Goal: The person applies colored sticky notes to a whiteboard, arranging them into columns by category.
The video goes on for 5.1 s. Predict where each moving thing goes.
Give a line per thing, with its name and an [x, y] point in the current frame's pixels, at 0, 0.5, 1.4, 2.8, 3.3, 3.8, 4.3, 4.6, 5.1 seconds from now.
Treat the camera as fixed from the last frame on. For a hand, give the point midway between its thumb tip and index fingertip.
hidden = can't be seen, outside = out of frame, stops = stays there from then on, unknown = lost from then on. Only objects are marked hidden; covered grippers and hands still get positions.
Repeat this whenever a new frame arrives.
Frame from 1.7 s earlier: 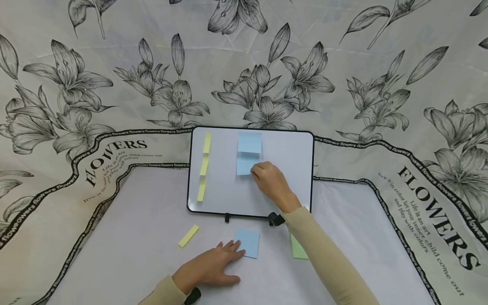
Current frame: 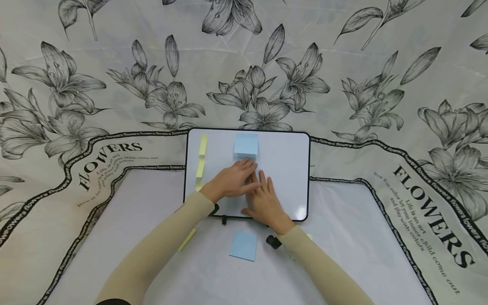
left hand: [266, 174] [268, 172] [264, 170] [228, 221] [218, 240] [218, 250] [216, 250] [211, 250] [211, 251]
right hand: [253, 194] [252, 196] [252, 196] [264, 216] [268, 237] [255, 249] stops

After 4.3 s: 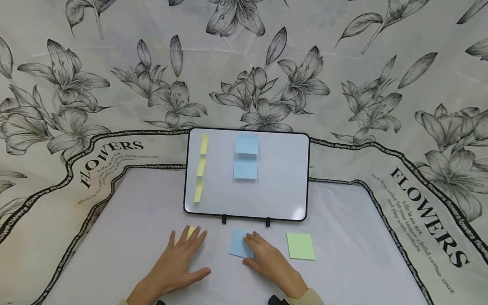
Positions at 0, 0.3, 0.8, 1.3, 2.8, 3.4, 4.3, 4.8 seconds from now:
blue sticky note: hidden [241, 243] [240, 243] [240, 240] [244, 233] [243, 233] [244, 232] [245, 226]
left hand: [216, 248] [211, 248] [211, 249] [212, 250] [247, 258] [249, 266] [249, 266] unknown
right hand: [252, 249] [252, 249] [253, 250] [254, 247] [258, 229] [257, 229] [258, 226] [259, 219]

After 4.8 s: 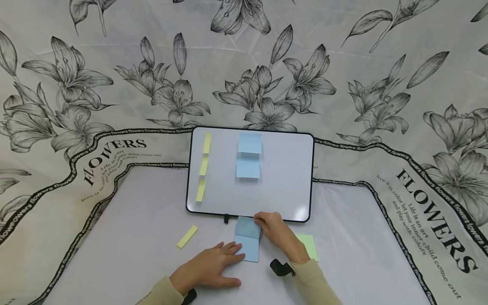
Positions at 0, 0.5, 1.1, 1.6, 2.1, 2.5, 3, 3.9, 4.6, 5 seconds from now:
blue sticky note: [247, 226] [255, 208] [251, 194] [246, 184] [245, 181] [244, 182] [243, 191] [242, 189] [243, 191] [243, 194]
right hand: [262, 219] [267, 204] [266, 192] [260, 185] [259, 182] [259, 185] [257, 195] [257, 188] [257, 193] [255, 202]

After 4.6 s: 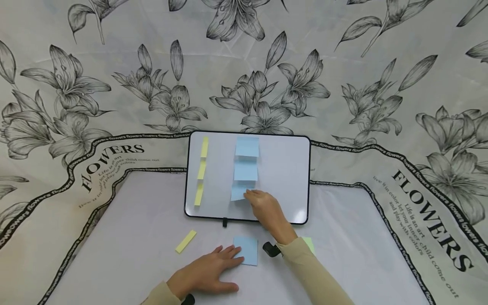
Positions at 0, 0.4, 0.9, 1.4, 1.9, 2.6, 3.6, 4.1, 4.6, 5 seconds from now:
left hand: [250, 271] [248, 270] [250, 221] [266, 199] [263, 199] [246, 201] [245, 220] [259, 243] [277, 256] unknown
right hand: [254, 196] [253, 205] [253, 213] [255, 217] [254, 219] [254, 217] [268, 222] [309, 240] [316, 254] [310, 255]

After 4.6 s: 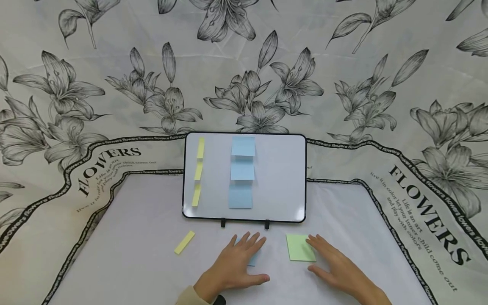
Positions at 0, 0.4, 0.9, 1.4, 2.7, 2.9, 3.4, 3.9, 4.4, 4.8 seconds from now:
green sticky note: hidden [299, 247] [296, 246] [296, 245] [298, 239] [296, 242] [300, 240] [301, 234] [317, 211] [305, 186]
right hand: [314, 252] [308, 253] [308, 256] [310, 256] [311, 236] [310, 240] [312, 234] [314, 226] [331, 206] [322, 185]

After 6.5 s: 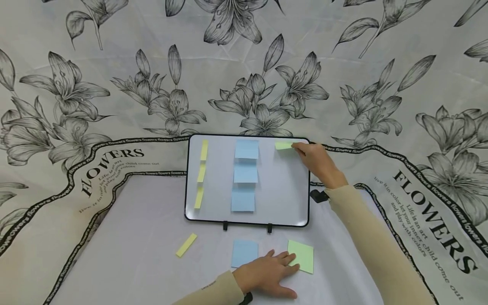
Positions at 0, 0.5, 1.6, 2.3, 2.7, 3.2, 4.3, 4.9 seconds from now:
left hand: [306, 279] [304, 275] [295, 171] [310, 157] [309, 157] [303, 154] [291, 176] [275, 225]
right hand: [301, 148] [297, 161] [290, 174] [287, 179] [287, 179] [286, 179] [295, 182] [317, 215]

